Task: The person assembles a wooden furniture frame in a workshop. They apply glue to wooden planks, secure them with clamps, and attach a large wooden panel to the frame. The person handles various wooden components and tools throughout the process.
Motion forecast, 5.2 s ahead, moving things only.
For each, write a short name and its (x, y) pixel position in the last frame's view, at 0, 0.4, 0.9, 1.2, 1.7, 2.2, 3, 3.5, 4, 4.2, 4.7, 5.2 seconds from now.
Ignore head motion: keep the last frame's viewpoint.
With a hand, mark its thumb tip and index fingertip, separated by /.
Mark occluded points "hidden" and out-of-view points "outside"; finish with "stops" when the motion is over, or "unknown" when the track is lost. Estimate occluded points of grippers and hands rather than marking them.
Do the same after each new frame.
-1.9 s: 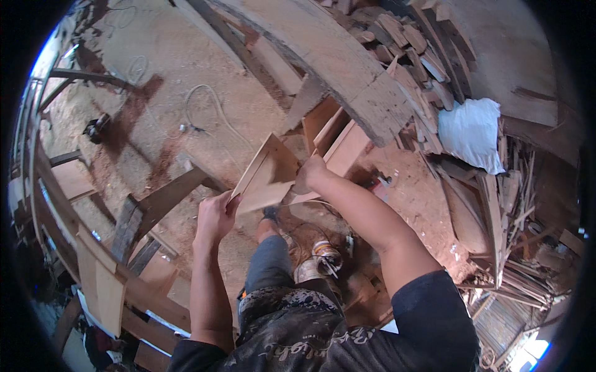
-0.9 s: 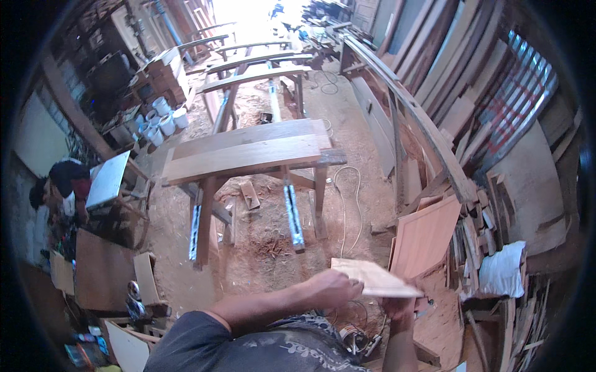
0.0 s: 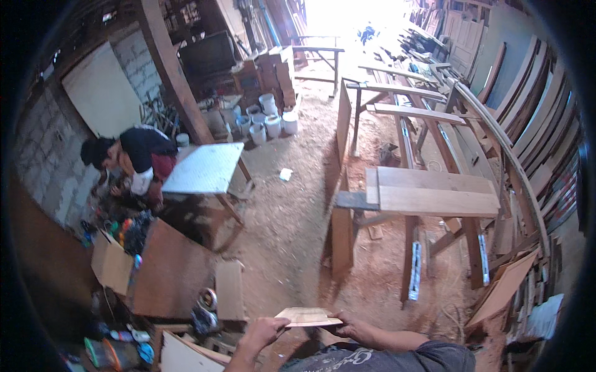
small wooden panel: (308, 317) (277, 250) (277, 163) (288, 153) (317, 126) (342, 125) stops
left hand: (287, 327)/(289, 322) (257, 256)/(258, 253) (262, 160)/(259, 153) (268, 159)/(267, 155) (264, 149)/(261, 151) (278, 145)/(275, 149) (265, 130)/(260, 130) (276, 131)/(276, 131) (260, 161)/(256, 164) (268, 157)/(269, 163) (283, 128)/(281, 131) (311, 123)/(310, 125)
right hand: (334, 328)/(329, 322) (296, 249)/(292, 255) (294, 181)/(292, 177) (300, 155)/(297, 156) (324, 131)/(321, 131) (339, 132)/(336, 135) (353, 166)/(351, 170) (348, 179)/(347, 184) (353, 162)/(351, 167) (342, 160)/(341, 165) (327, 161)/(325, 163) (299, 194)/(297, 196)

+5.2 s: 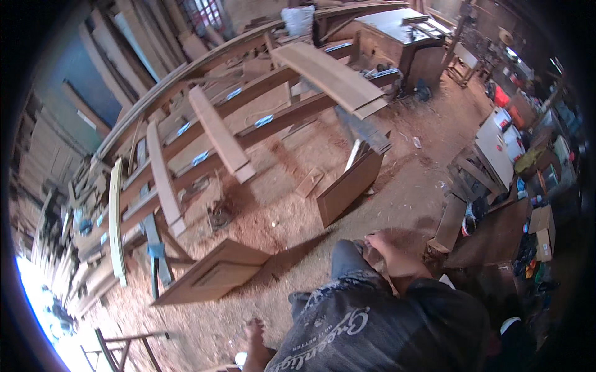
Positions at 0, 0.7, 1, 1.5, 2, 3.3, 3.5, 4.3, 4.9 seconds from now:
large wooden panel: (350, 188) (350, 188) (350, 188) (350, 188) (350, 188) (367, 192) (372, 193) (347, 180) (326, 151)
wide wooden plank: (328, 77) (330, 79) (324, 85) (313, 90) (223, 124) (217, 135) stops
left hand: (254, 317)/(257, 318) (336, 236)/(330, 239) (317, 267)/(314, 274) (299, 251)/(300, 255) (271, 255)/(274, 259) (320, 282)/(322, 283) (339, 290)/(338, 291) (292, 265)/(291, 264) (250, 249)/(257, 229)
right hand: (367, 237)/(368, 239) (366, 94)/(370, 99) (354, 100)/(348, 109) (345, 100)/(343, 106) (257, 129)/(260, 131) (365, 199)/(362, 198) (379, 203)/(375, 204) (411, 138)/(403, 127) (409, 90)/(397, 78)

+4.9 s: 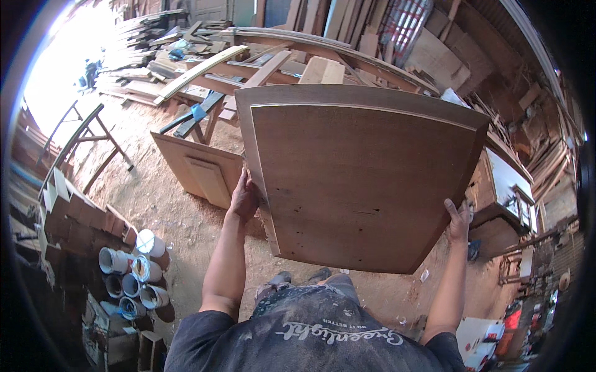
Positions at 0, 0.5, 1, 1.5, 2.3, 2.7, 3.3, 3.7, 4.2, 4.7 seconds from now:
large wooden panel: (354, 177) (414, 173) (465, 176) (453, 180) (410, 163) (410, 161) (516, 210) (493, 176) (460, 160) (449, 143)
left hand: (243, 171)/(262, 170) (308, 191)/(315, 189) (371, 268)/(369, 261) (400, 145)/(382, 112) (380, 161)/(373, 147) (388, 111)/(402, 91) unknown
right hand: (449, 200)/(452, 188) (490, 165)/(494, 160) (522, 142)/(530, 133) (483, 158)/(495, 146) (379, 230)/(368, 223) (392, 236)/(375, 231) (462, 285)/(448, 278) (506, 269)/(493, 271) (496, 218)/(491, 219) (491, 199)/(490, 201)

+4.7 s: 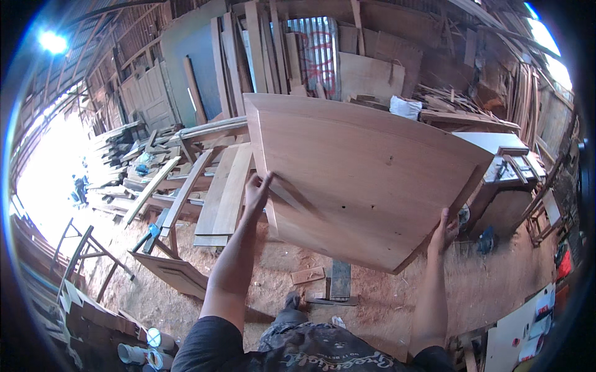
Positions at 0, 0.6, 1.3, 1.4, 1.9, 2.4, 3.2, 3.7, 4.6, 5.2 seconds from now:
large wooden panel: (359, 177) (337, 94) (303, 99) (303, 100) (305, 101) (314, 105) (317, 108) (296, 101) (311, 105) (319, 103)
wide wooden plank: (223, 193) (223, 193) (223, 193) (223, 193) (223, 193) (223, 193) (223, 193) (223, 193) (221, 184) (308, 184)
left hand: (271, 173)/(270, 180) (265, 89)/(264, 96) (255, 107)/(254, 109) (256, 108)/(255, 111) (257, 112)/(255, 115) (260, 113)/(259, 114) (267, 82)/(258, 88) (271, 62)/(261, 42) (267, 65)/(263, 51) (269, 65)/(262, 52)
right hand: (444, 209)/(450, 208) (465, 92)/(472, 100) (381, 79)/(393, 82) (380, 81)/(392, 84) (377, 82)/(388, 85) (383, 96)/(390, 101) (402, 121)/(399, 124) (257, 195)/(247, 185) (213, 197)/(214, 196) (314, 177)/(313, 169)

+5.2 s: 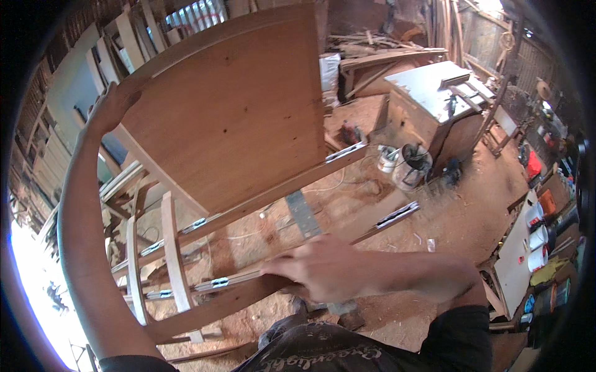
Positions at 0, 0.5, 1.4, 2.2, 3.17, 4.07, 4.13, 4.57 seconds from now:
large wooden panel: (228, 116) (233, 114) (236, 108) (235, 106) (234, 111) (237, 119) (237, 120) (239, 125)
wide wooden plank: (275, 274) (425, 75) (396, 72) (355, 80) (345, 94) stops
long grooved wooden beam: (233, 280) (233, 280) (233, 280) (233, 280) (233, 280) (233, 280) (233, 280) (235, 268)
left hand: (138, 98)/(124, 81) (192, 60)/(168, 45) (160, 58)/(143, 50) (163, 55)/(147, 51) (157, 56)/(144, 53) unknown
right hand: (286, 283)/(274, 266) (486, 136)/(487, 113) (426, 72)/(415, 66) (385, 62)/(380, 70) (388, 80)/(372, 87) (350, 250)/(354, 252) (354, 255)/(356, 258) (350, 217)/(347, 221)

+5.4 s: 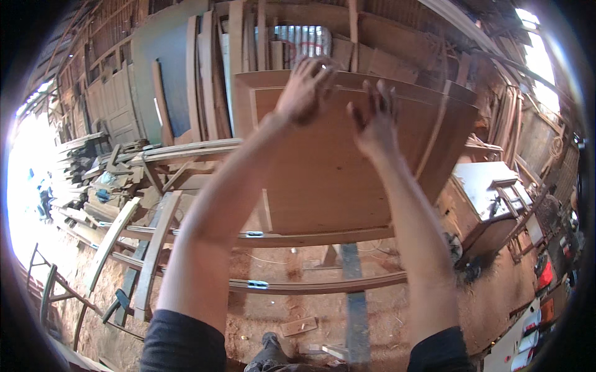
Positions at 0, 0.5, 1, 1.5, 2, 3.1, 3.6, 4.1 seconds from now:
large wooden panel: (335, 158) (329, 156) (321, 155) (313, 154) (317, 151) (311, 157) (309, 154) (315, 151)
narrow wooden plank: (156, 253) (156, 253) (156, 253) (156, 253) (140, 160) (170, 156) (204, 145) (216, 130)
left hand: (334, 90)/(336, 75) (130, 286)/(110, 262) (209, 281)/(200, 273) (200, 307)/(207, 293) (112, 146)/(120, 140) (129, 123)/(144, 122) (210, 96)/(207, 105) (247, 112)/(220, 105)
right hand: (350, 108)/(368, 89) (351, 73)/(357, 64) unknown

